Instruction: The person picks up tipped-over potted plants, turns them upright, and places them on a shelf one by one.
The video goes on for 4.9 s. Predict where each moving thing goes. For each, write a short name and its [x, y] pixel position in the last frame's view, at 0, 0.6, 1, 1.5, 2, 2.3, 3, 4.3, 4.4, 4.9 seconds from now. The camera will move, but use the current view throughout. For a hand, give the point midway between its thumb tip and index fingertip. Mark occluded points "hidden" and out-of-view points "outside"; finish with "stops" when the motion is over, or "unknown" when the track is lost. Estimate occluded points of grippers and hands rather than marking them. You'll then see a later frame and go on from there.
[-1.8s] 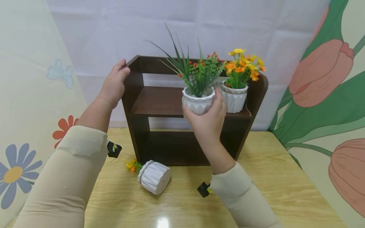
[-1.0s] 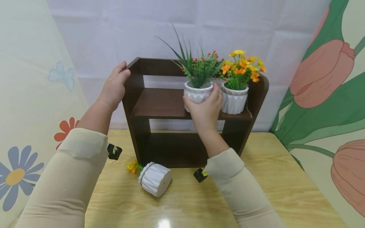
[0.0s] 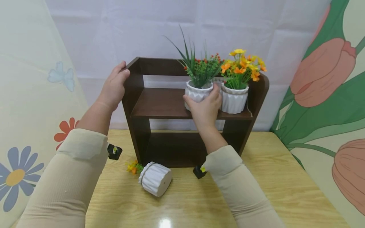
right hand: [193, 89] [194, 89] [194, 92] [194, 99] [177, 115] [168, 124] [151, 146] [138, 171] [138, 171] [137, 175]

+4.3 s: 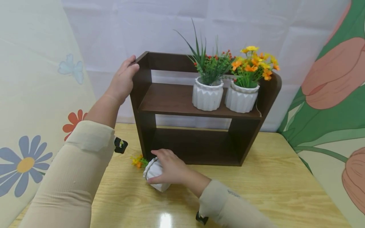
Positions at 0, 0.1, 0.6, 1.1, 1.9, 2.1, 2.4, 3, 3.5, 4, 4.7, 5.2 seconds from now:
white pot with sparse yellow and orange flowers: [157, 174] [157, 174] [158, 173] [158, 173] [160, 173] [161, 173] [162, 174] [166, 173] [170, 172] [178, 172] [182, 173] [183, 174]
right hand: [143, 166] [143, 166] [142, 170] [144, 171] [149, 169] [151, 169] [152, 171] [159, 172] [166, 172] [175, 171] [178, 172] [179, 174]

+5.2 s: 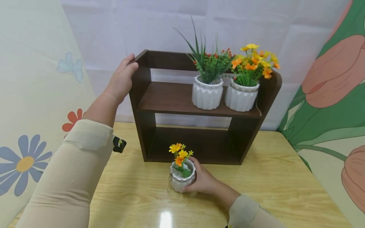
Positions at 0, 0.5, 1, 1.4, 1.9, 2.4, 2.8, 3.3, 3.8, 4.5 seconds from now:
white pot with sparse yellow and orange flowers: [182, 173] [183, 173] [182, 172] [181, 169] [180, 160] [178, 144] [174, 128] [171, 104] [169, 91] [168, 85]
right hand: [179, 173] [179, 174] [177, 173] [176, 169] [175, 160] [172, 144] [169, 129] [167, 105] [163, 91] [163, 83]

